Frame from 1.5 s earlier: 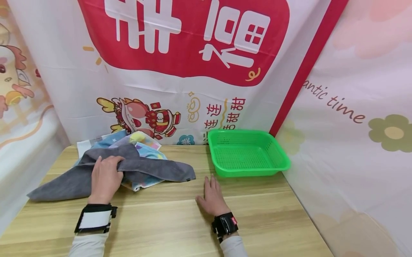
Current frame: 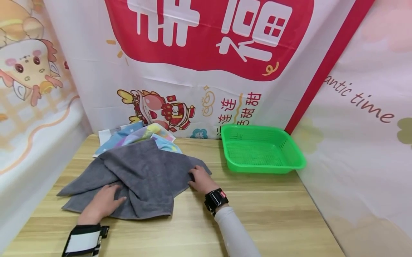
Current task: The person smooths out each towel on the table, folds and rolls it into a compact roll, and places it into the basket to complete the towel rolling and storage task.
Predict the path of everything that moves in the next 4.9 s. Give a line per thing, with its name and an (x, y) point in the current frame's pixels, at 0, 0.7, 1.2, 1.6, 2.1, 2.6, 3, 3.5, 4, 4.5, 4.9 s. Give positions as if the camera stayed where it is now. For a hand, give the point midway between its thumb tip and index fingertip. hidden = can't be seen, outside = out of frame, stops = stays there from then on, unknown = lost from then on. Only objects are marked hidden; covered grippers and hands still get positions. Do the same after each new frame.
gray towel: (136, 178) (143, 179) (142, 187) (138, 193) (151, 211) (149, 214) (150, 212) (159, 216) (161, 217) (167, 214) (173, 211)
light blue polka-dot towel: (149, 136) (149, 136) (149, 136) (149, 136) (149, 136) (149, 136) (149, 136) (149, 136) (149, 136) (157, 148) (154, 145)
left hand: (120, 192) (110, 194) (108, 198) (98, 201) (93, 207) (86, 207) (107, 195) (111, 198) (154, 171) (157, 163) (153, 159)
right hand: (186, 177) (229, 187) (216, 193) (206, 182) (225, 215) (215, 193) (221, 194) (228, 190) (224, 193) (234, 195) (250, 192)

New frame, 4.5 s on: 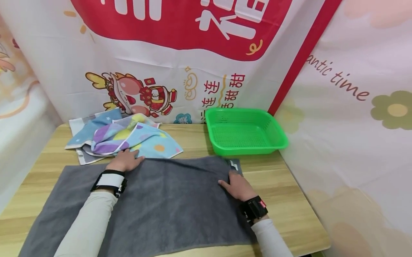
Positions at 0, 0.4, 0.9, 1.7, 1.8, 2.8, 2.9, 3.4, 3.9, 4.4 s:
gray towel: (153, 204) (159, 201) (157, 203) (162, 204) (162, 204) (164, 205) stops
left hand: (138, 153) (134, 149) (109, 171) (109, 170) (109, 170) (96, 161) (95, 162) (92, 166) (88, 165) (86, 164)
right hand: (220, 180) (235, 176) (236, 192) (242, 201) (242, 199) (230, 158) (230, 160) (232, 167) (234, 169) (238, 167)

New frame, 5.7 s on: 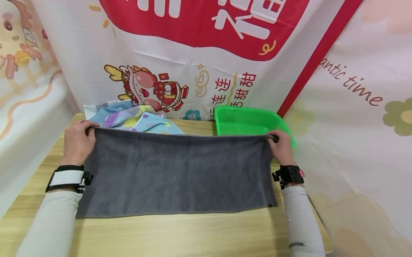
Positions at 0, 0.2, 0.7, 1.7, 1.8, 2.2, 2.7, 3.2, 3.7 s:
gray towel: (180, 173) (180, 177) (180, 186) (178, 189) (178, 189) (178, 189) (186, 181) (191, 177) (192, 178)
left hand: (93, 127) (93, 133) (82, 157) (81, 202) (83, 200) (106, 183) (120, 178) (155, 194) (156, 196)
right hand: (263, 136) (264, 141) (270, 167) (266, 205) (264, 204) (257, 186) (258, 180) (263, 177) (264, 177)

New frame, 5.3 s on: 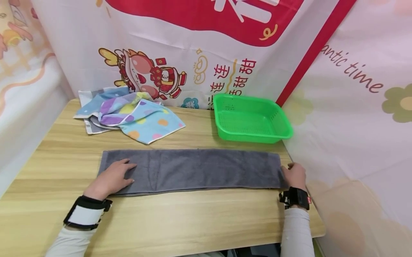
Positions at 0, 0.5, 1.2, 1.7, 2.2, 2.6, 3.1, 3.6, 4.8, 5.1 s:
gray towel: (192, 169) (192, 170) (206, 168) (212, 166) (208, 165) (205, 165) (195, 164) (195, 166) (181, 162) (178, 161)
left hand: (132, 173) (128, 172) (143, 166) (151, 164) (159, 163) (162, 163) (163, 161) (194, 146) (147, 145) (138, 147)
right hand: (279, 165) (276, 173) (290, 162) (292, 146) (271, 137) (252, 129) (215, 134) (200, 139) (201, 156) (200, 160)

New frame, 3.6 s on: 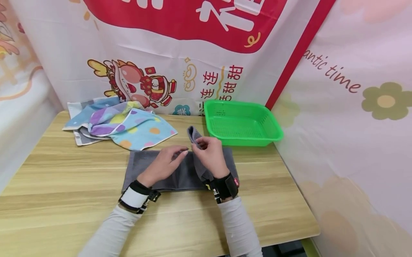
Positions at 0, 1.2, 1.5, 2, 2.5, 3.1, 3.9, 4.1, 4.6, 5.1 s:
gray towel: (187, 171) (172, 168) (169, 167) (167, 170) (167, 171) (173, 173) (180, 168) (181, 166) (178, 164) (178, 163)
left hand: (185, 152) (137, 152) (128, 155) (119, 168) (147, 175) (156, 167) (175, 165) (176, 161) (172, 168) (168, 197)
right hand: (190, 144) (193, 161) (193, 165) (191, 168) (191, 172) (198, 179) (186, 190) (180, 189) (174, 187) (179, 194)

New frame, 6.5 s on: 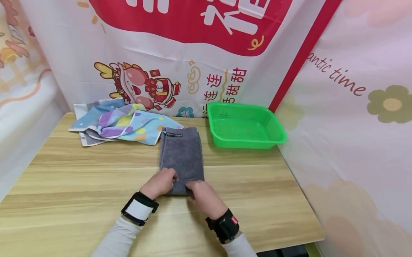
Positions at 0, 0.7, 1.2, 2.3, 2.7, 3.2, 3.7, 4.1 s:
left hand: (173, 180) (174, 183) (175, 175) (177, 177) (177, 171) (177, 175) (178, 171) (181, 168)
right hand: (184, 191) (183, 181) (184, 181) (184, 179) (185, 178) (184, 174) (185, 175) (185, 170)

